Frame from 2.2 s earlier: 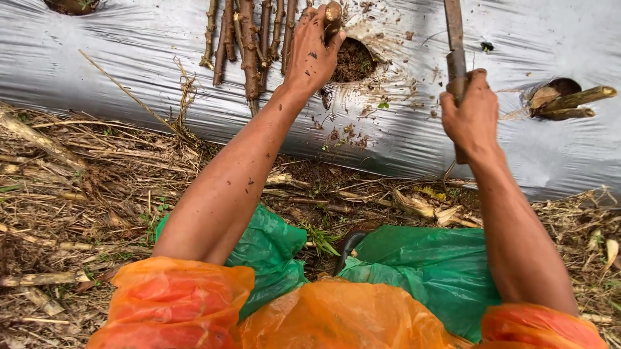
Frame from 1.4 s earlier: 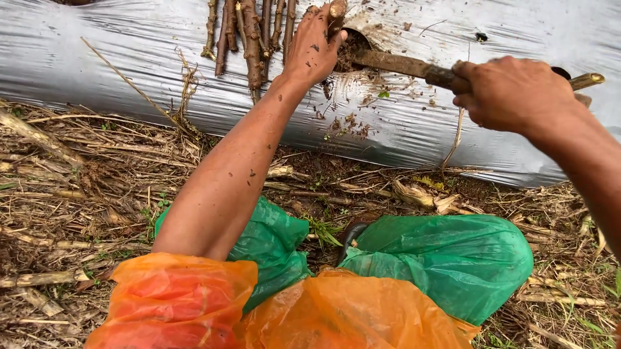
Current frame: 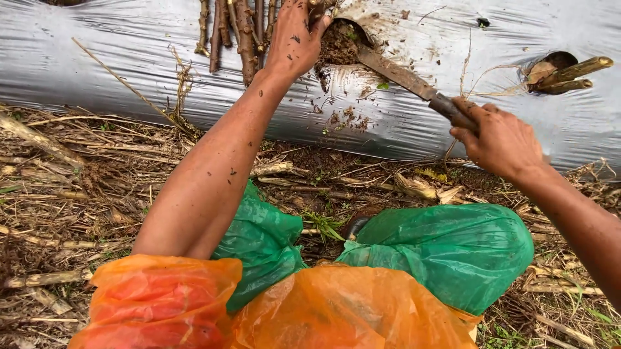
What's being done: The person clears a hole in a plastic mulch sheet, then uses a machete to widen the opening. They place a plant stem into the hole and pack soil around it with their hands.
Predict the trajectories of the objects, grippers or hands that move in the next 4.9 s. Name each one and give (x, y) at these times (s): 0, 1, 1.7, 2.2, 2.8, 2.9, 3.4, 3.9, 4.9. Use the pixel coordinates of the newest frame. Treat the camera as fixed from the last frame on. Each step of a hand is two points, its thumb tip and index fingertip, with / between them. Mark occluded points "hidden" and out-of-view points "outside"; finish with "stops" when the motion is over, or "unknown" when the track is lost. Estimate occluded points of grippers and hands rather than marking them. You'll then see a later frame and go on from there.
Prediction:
machete with wooden handle: (430, 95) (419, 47) (391, 53) (405, 59) (403, 52) (408, 55) (384, 10) outside outside
short brown stem cutting: (316, 9) (308, 8) (305, 10) (309, 11) (310, 7) (309, 6) (315, 5) (318, 6) (300, 14)
left hand: (329, 18)/outside (325, 8)/outside (319, 10)/outside (323, 11)/outside (321, 17)/outside (322, 17)/outside (328, 18)/outside (331, 17)/outside (318, 23)/outside
right hand: (451, 131)/(457, 95) (488, 64)/(453, 27) (448, 58)/(415, 37) (467, 64)/(427, 49) (433, 76)/(436, 60) (456, 77)/(451, 42) outside unknown

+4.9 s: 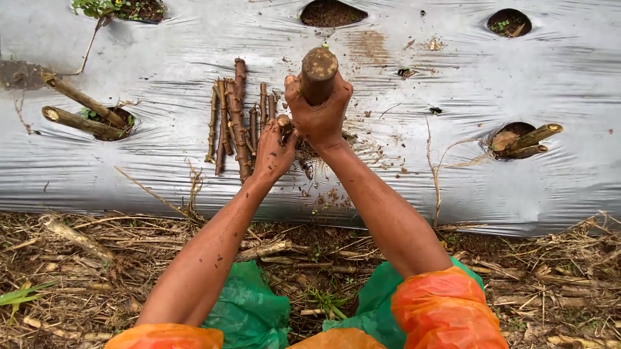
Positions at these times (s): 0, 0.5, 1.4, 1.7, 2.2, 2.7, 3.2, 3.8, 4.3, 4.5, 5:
machete with wooden handle: (316, 89) (322, 100) (327, 94) (334, 90) (334, 96) (323, 120) (330, 116) (329, 120) (332, 120) (338, 120) (340, 117)
right hand: (287, 83)/(297, 81) (297, 92)/(331, 82) (305, 81)/(315, 78) (305, 77)/(313, 77) (308, 86)/(337, 77) (331, 74)/(341, 73) (339, 67)/(353, 64) (337, 71)/(361, 66) (338, 65)/(358, 66) (347, 63)/(372, 64) (384, 67)/(393, 73)

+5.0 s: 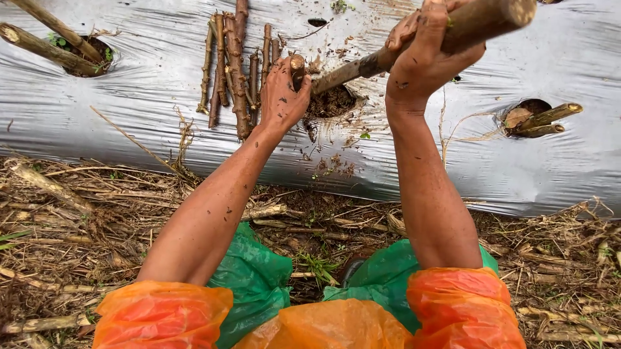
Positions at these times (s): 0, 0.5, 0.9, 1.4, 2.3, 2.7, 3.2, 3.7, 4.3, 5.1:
machete with wooden handle: (367, 66) (364, 78) (390, 82) (382, 82) (360, 63) (358, 75) (502, 30) (460, 62) (428, 75) (427, 76)
short brown stem cutting: (297, 70) (295, 69) (303, 67) (301, 61) (282, 59) (282, 61) (286, 58) (306, 69) (318, 75) (321, 75)
left hand: (309, 76)/(287, 56) (308, 76)/(285, 55) (316, 72)/(291, 52) (314, 65)/(287, 44) (296, 63)/(270, 53) (296, 65)/(272, 56) (304, 64)/(272, 59) (325, 79)/(302, 59) (334, 84)/(312, 56) (329, 87)/(313, 56)
right hand: (431, 4)/(440, 14) (395, 20)/(405, 25) (460, 24)/(463, 30) (427, 41)/(440, 41) (336, 51)/(368, 34) (370, 27)/(380, 27) outside/(596, 64) (536, 100)/(515, 101) (516, 89)/(473, 87) (437, 43)/(443, 50)

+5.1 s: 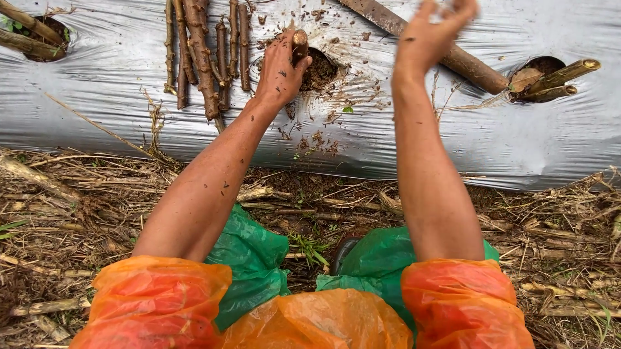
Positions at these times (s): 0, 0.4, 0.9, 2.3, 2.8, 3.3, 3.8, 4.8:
machete with wooden handle: (427, 42) (427, 42) (427, 42) (427, 42) (427, 42) (427, 42) (427, 42) (447, 55)
short brown stem cutting: (300, 46) (302, 46) (302, 52) (305, 58) stops
left hand: (310, 59)/(291, 24) (301, 67)/(301, 33) (295, 80)/(294, 43) (282, 79)/(286, 90) (300, 86)/(294, 55) (285, 82)/(296, 63) (280, 57)/(276, 45) (232, 61)/(169, 34)
right hand: outside/(434, 8) (299, 57)/(300, 34) (304, 64)/(304, 42) (336, 82)/(324, 90) (332, 79)/(317, 66) (321, 80)/(310, 68) (341, 42)/(335, 31) (451, 106)/(467, 94)

